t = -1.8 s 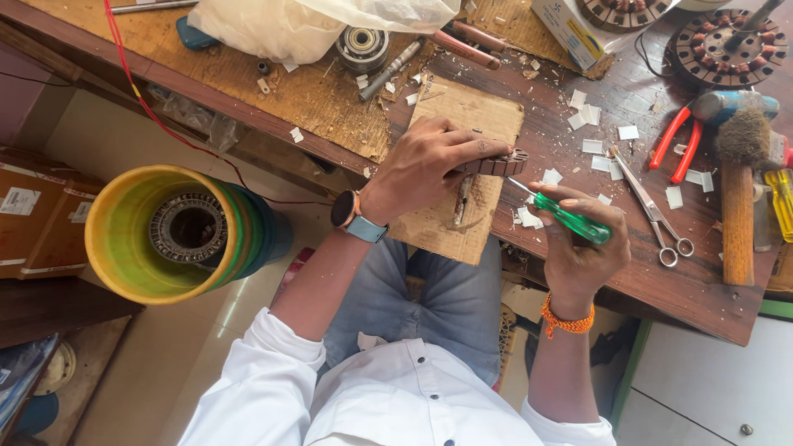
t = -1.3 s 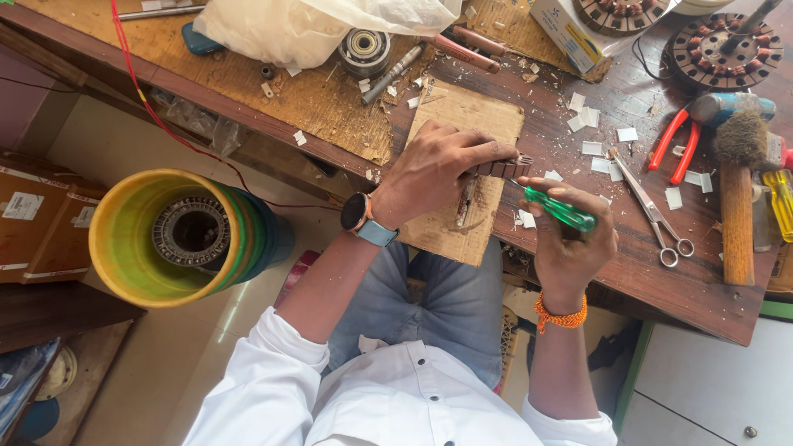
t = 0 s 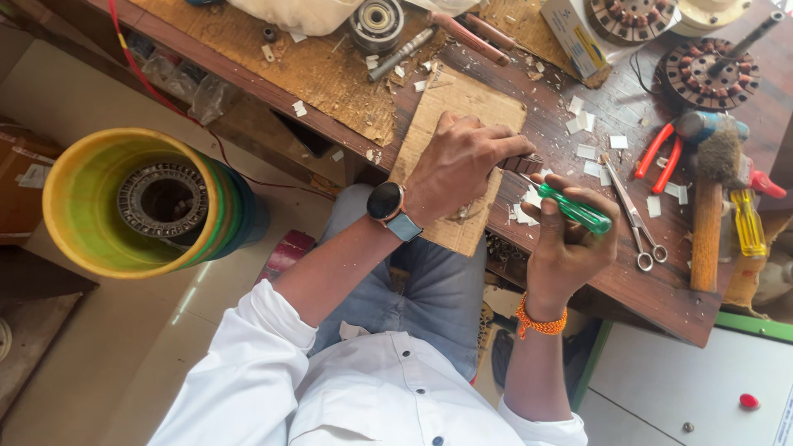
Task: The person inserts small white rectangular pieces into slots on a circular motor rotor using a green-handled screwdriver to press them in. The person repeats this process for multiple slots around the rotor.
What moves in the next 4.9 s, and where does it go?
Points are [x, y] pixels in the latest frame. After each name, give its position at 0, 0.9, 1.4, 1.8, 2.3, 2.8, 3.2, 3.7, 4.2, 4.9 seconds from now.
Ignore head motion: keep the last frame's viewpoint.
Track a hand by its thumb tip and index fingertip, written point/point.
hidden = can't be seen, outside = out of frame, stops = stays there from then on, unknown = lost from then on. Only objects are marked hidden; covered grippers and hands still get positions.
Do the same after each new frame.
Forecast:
circular motor rotor with copper windings and shaft: [511, 162] [495, 160] [474, 154] stops
green-handled screwdriver: [564, 204] [578, 222] [661, 203] [670, 201] stops
small white rectangular piece: [550, 176] [550, 176] [550, 176] [550, 176] [550, 176] [550, 176] [565, 222] [582, 275] [547, 300] [542, 302]
left hand: [492, 155]/[530, 149] [477, 166]/[516, 142] [471, 178]/[491, 133] [461, 173]/[477, 145] [470, 179]/[480, 145] [450, 159]/[444, 141] [429, 169]/[426, 157] [393, 252]/[395, 249] [525, 301]/[537, 281] [511, 302]/[512, 301]
right hand: [547, 196]/[571, 189] [560, 210]/[586, 206] [682, 198]/[705, 185] [541, 231]/[554, 211] [586, 268]/[601, 245] [567, 286]/[600, 253] [529, 267]/[573, 219] [564, 287]/[578, 282] [532, 304]/[538, 304] [553, 332]/[565, 306]

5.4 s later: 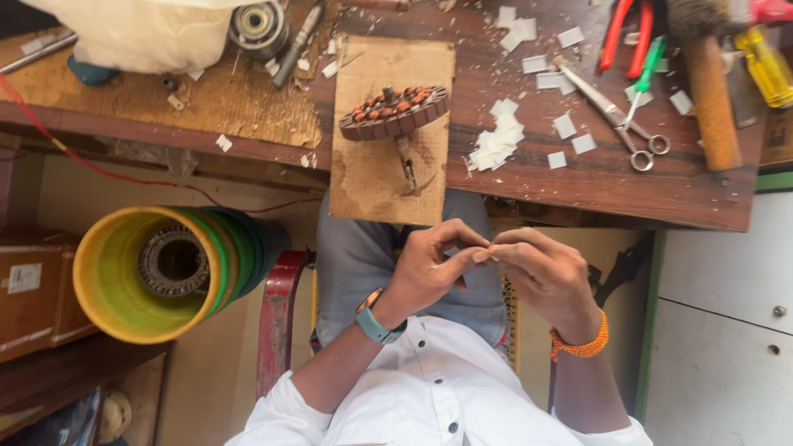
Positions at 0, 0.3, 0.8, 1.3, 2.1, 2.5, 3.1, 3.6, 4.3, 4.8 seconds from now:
circular motor rotor with copper windings and shaft: [394, 115] [394, 115] [394, 115] [394, 115] [394, 115] [394, 115] [394, 115] [394, 115] [410, 97] [401, 81]
small white rectangular piece: [488, 253] [455, 238] [455, 217] [456, 198] [435, 216] [432, 211] [449, 248] [455, 201] [444, 102] [429, 89]
left hand: [484, 252]/[486, 249] [449, 238]/[450, 235] [454, 226]/[453, 211] [441, 202]/[444, 193] [426, 218]/[425, 211] [425, 213]/[423, 203] [436, 266]/[440, 242] [433, 209]/[423, 191] [410, 114]/[411, 70] [413, 101]/[408, 49]
right hand: [497, 253]/[494, 248] [463, 242]/[467, 232] [463, 217]/[460, 214] [461, 198]/[465, 190] [441, 223]/[440, 208] [438, 209]/[438, 201] [459, 239]/[461, 234] [465, 202]/[464, 197] [452, 96]/[453, 96] [446, 84]/[429, 78]

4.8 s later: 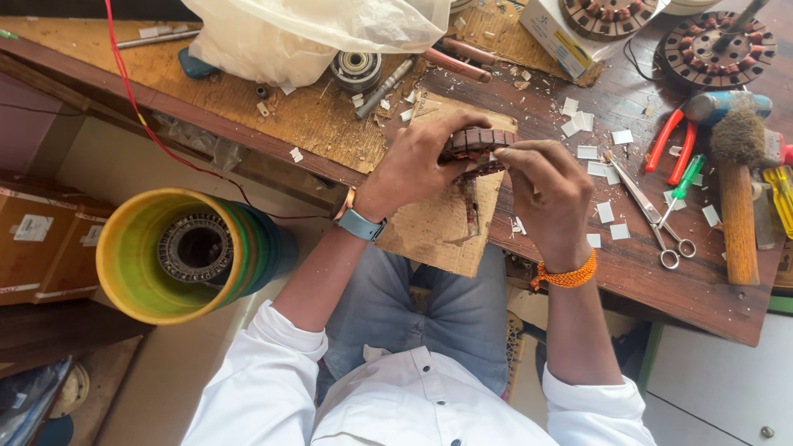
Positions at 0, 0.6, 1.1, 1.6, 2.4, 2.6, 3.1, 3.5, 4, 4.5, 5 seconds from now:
circular motor rotor with copper windings and shaft: [472, 144] [478, 147] [488, 149] [495, 145] [495, 141] [497, 138] [496, 131] [491, 141] [468, 197] [472, 199] [474, 199]
left hand: [478, 163]/[486, 120] [481, 164]/[486, 141] [493, 168]/[492, 144] [496, 160]/[491, 152] [499, 158]/[493, 148] [498, 154]/[492, 144] [496, 149]/[495, 136] [496, 165]/[490, 141] [469, 229]/[465, 171] [473, 224]/[461, 181] [472, 219]/[460, 186]
right hand: [512, 156]/[501, 149] [505, 159]/[507, 153] [515, 171]/[507, 161] [522, 166]/[511, 158] [517, 163]/[513, 153] [511, 158]/[501, 145] [521, 157]/[500, 138] [513, 166]/[500, 151] [476, 215]/[484, 167] [471, 223]/[483, 180] [475, 218]/[485, 184]

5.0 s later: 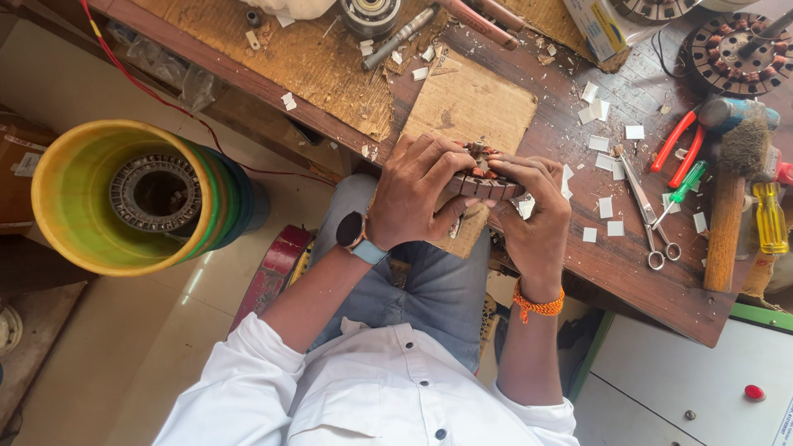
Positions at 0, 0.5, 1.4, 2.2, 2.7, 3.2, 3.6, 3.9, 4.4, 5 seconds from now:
circular motor rotor with copper windings and shaft: [481, 178] [488, 188] [476, 173] [470, 171] [492, 124] [488, 141] [492, 144] [489, 139] [486, 133] [499, 134]
green-handled screwdriver: [679, 193] [679, 193] [679, 193] [679, 193] [679, 193] [679, 193] [679, 193] [679, 193] [679, 193] [691, 175]
left hand: [474, 199]/[468, 162] [482, 212]/[479, 172] [467, 197]/[473, 153] [463, 198]/[475, 150] [479, 140]/[491, 100] [480, 161]/[513, 122] [479, 165]/[514, 128] [468, 158]/[510, 127] [470, 157]/[514, 100] [491, 155]/[529, 96]
right hand: [476, 198]/[494, 163] [490, 207]/[505, 173] [480, 189]/[504, 140] [481, 191]/[503, 146] [504, 152]/[538, 113] [505, 190]/[503, 157] [507, 197]/[502, 158] [508, 191]/[505, 157] [661, 170]/[722, 164] [669, 175]/[709, 138]

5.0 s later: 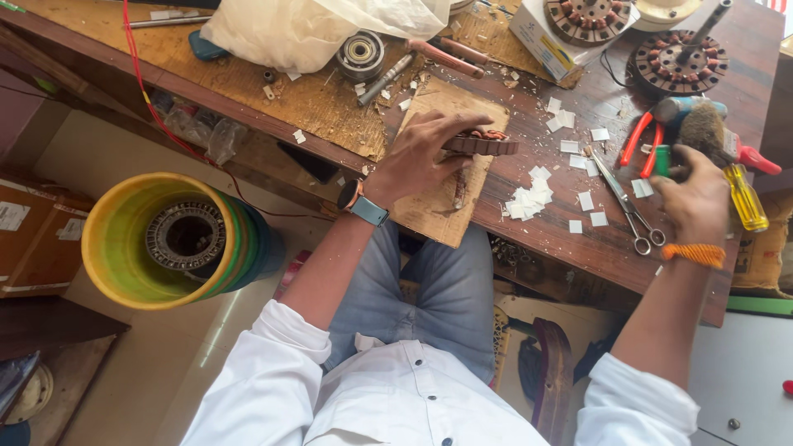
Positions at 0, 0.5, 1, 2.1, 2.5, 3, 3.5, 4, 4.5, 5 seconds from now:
green-handled screwdriver: [662, 165] [544, 186] [519, 175] [534, 187] [514, 197] [571, 176] [539, 170] [543, 170] [559, 162] [563, 167]
left hand: [476, 164]/[498, 108] [477, 164]/[494, 134] [482, 170]/[498, 135] [475, 171]/[492, 135] [473, 171]/[493, 129] [471, 177]/[486, 130] [467, 171]/[482, 130] [466, 167]/[488, 130] [465, 165]/[496, 133] [462, 167]/[496, 137]
right hand: [646, 170]/[675, 134] [530, 189]/[550, 179] [506, 179]/[511, 165] [511, 185]/[519, 181] [494, 193]/[504, 190] [569, 185]/[585, 165] [533, 180]/[544, 164] [534, 183]/[546, 166] [536, 178]/[545, 164] [537, 185]/[544, 171]

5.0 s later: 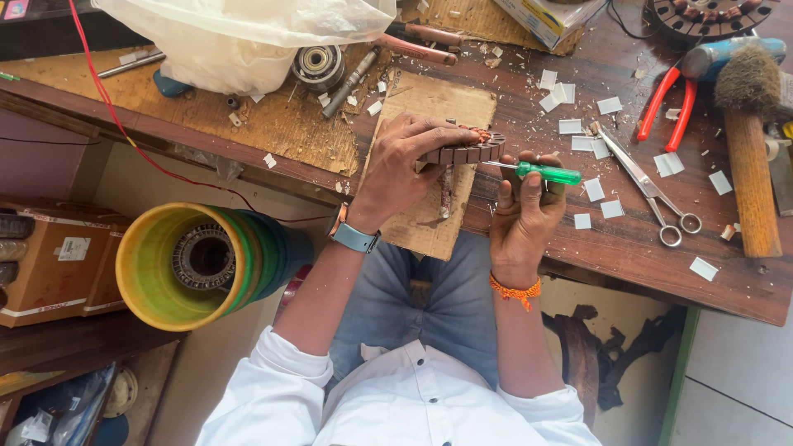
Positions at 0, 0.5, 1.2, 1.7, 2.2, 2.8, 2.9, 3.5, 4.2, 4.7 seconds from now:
circular motor rotor with copper windings and shaft: [462, 150] [458, 150] [459, 150] [464, 152] [466, 150] [458, 152] [455, 150] [440, 143] stops
green-handled screwdriver: [534, 171] [522, 170] [533, 187] [545, 183] [478, 225] [704, 204] [654, 204] stops
small white rectangular piece: [582, 221] [582, 221] [582, 221] [582, 221] [582, 221] [582, 221] [582, 221] [591, 269] [476, 272] [457, 262]
left hand: [444, 166]/[473, 131] [444, 166]/[469, 133] [440, 168]/[468, 131] [450, 168]/[484, 133] [454, 163]/[484, 134] [464, 167]/[464, 133] [460, 167]/[458, 136] [419, 168]/[410, 132] [475, 273]/[473, 264] [459, 258]/[457, 252]
right hand: [534, 176]/[544, 157] [522, 172]/[526, 158] [517, 190]/[537, 178] [525, 179]/[552, 169] [470, 208]/[492, 204] [715, 196]/[743, 184] [756, 185]/[778, 172] [592, 269]/[596, 261] [484, 269]/[488, 268] [471, 260]/[473, 253]

